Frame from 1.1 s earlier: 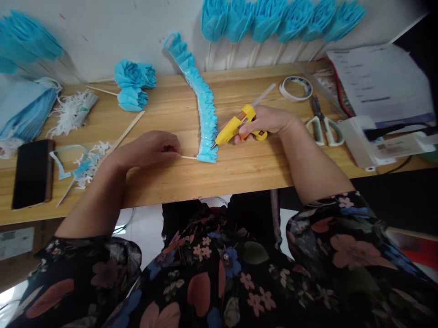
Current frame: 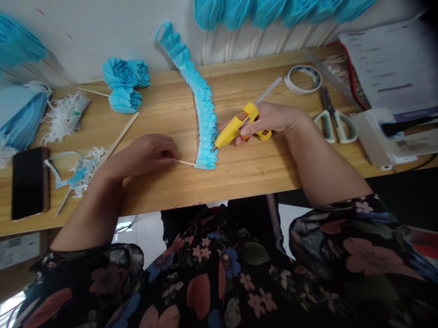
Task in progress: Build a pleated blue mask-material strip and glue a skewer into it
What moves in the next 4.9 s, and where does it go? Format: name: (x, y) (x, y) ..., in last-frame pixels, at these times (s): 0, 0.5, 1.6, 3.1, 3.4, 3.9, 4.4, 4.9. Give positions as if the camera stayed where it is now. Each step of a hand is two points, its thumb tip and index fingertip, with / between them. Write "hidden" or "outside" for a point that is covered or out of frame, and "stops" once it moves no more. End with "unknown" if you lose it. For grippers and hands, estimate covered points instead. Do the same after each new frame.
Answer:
yellow hot glue gun: (238, 125) (237, 125) (235, 126) (235, 127) (236, 127) (240, 125) (243, 117) (237, 121)
thin wooden skewer: (188, 163) (189, 164) (188, 156) (189, 153) stops
left hand: (179, 159)/(173, 163) (179, 158)/(173, 164) (178, 152)/(176, 158) (179, 150)/(180, 156) (178, 147)/(178, 152) stops
right hand: (237, 137)/(229, 137) (235, 138)/(225, 137) (233, 140)/(227, 140) (233, 140)/(228, 141) (231, 140)/(225, 140) (236, 138)/(227, 137) (239, 130)/(229, 127) (232, 134)/(225, 132)

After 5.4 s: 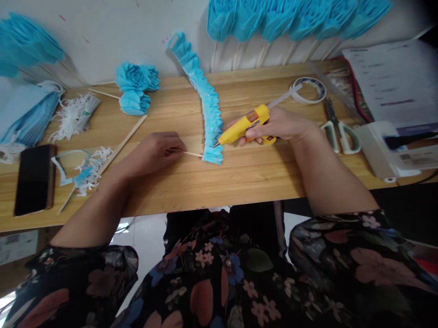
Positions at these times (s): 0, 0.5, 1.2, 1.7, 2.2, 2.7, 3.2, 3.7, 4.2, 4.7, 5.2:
yellow hot glue gun: (246, 125) (241, 130) (241, 131) (241, 132) (241, 132) (249, 123) (241, 125) stops
right hand: (240, 138)/(229, 133) (236, 143)/(231, 142) (236, 145)/(230, 143) (236, 144)/(233, 144) (237, 145)/(234, 145) (244, 135)/(233, 132) (235, 137)/(228, 134) (237, 140)/(230, 137) (236, 140)/(231, 138) stops

